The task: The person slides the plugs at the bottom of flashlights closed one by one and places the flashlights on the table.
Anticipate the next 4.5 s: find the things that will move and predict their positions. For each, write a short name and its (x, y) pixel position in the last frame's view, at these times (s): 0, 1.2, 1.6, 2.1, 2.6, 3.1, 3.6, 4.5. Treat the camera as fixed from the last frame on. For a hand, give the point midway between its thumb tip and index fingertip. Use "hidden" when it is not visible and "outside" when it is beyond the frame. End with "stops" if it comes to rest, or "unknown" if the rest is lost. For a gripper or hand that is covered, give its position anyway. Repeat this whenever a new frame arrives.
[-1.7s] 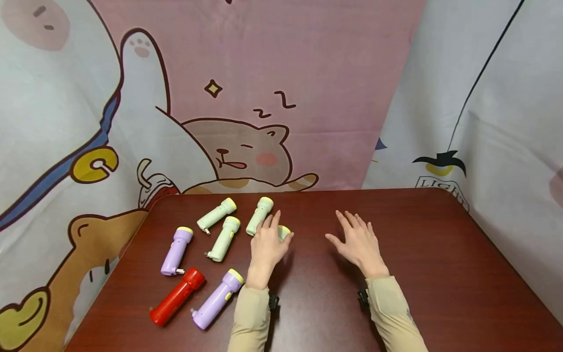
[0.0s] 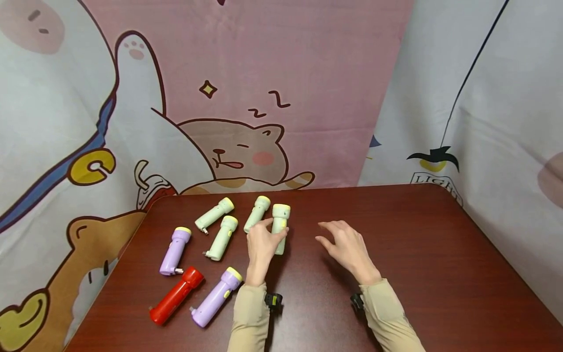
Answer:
pale green flashlight: (280, 229) (288, 220) (289, 220) stops
left hand: (284, 224) (289, 216) (291, 216) stops
right hand: (321, 232) (302, 240) (305, 238) stops

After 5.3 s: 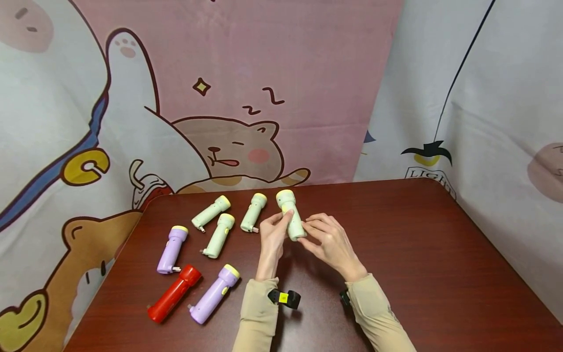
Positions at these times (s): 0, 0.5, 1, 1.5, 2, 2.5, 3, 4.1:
pale green flashlight: (291, 215) (295, 217) (311, 214) (331, 213) (343, 217) stops
left hand: (293, 212) (297, 213) (314, 209) (337, 211) (349, 212) (346, 214) (336, 206) (258, 204)
right hand: (303, 232) (306, 233) (325, 230) (363, 220) (376, 220) (373, 222) (367, 221) (342, 223)

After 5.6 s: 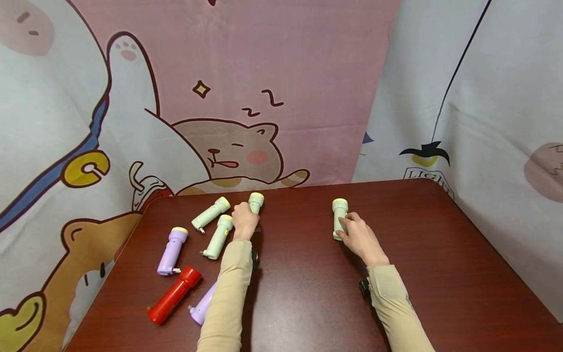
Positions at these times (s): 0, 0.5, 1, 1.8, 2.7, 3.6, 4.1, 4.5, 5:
pale green flashlight: (252, 211) (261, 206) (273, 208) (279, 207) (293, 209) (297, 209) stops
left hand: (255, 217) (264, 208) (275, 209) (283, 210) (296, 212) (301, 212) stops
right hand: (342, 227) (342, 227) (343, 227) (335, 222) (307, 226) stops

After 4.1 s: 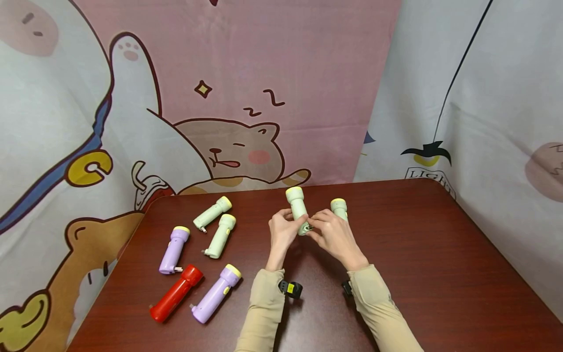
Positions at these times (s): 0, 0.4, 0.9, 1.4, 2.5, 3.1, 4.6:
pale green flashlight: (299, 211) (300, 211) (301, 210) (301, 210) (304, 209) (305, 209) (314, 218)
left hand: (304, 214) (305, 214) (306, 213) (306, 212) (309, 212) (309, 212) (320, 220)
right hand: (309, 227) (310, 227) (311, 226) (311, 225) (314, 227) (315, 229) (347, 221)

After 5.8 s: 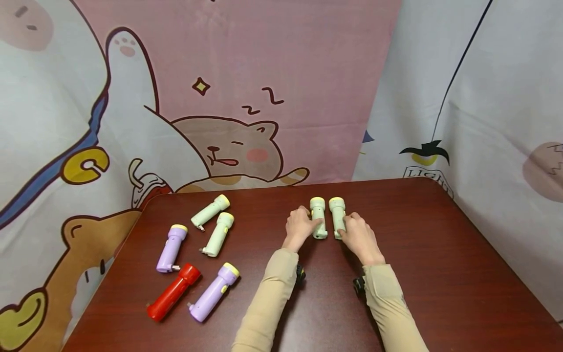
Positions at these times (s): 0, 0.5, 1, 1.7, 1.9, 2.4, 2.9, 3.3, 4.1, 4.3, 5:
pale green flashlight: (219, 235) (219, 235) (219, 235) (218, 234) (218, 235) (220, 233) (227, 228) (238, 223) (253, 215) (255, 215) (267, 212)
left hand: (318, 219) (282, 212) (232, 217) (223, 233) (220, 232) (224, 232) (231, 230) (243, 224) (256, 214) (259, 213) (270, 210)
right hand: (345, 226) (345, 226) (345, 226) (346, 227) (346, 227) (346, 226) (345, 225) (344, 224) (339, 220) (336, 218) (324, 216)

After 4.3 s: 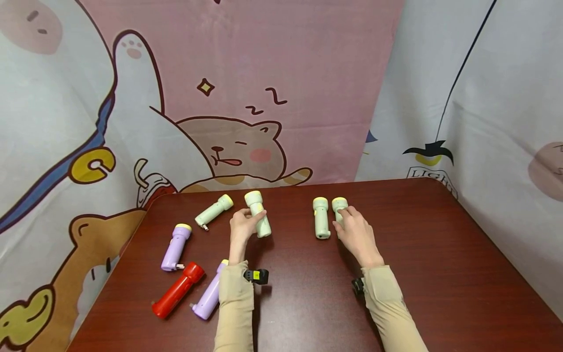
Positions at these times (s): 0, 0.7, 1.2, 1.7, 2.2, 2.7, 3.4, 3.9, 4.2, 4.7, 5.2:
pale green flashlight: (259, 214) (270, 212) (278, 213) (284, 214) (288, 215) stops
left hand: (262, 212) (273, 209) (283, 211) (288, 212) (292, 212) (293, 212) (296, 214) stops
right hand: (339, 218) (327, 215) (311, 220) (300, 227) (300, 228) (300, 228) stops

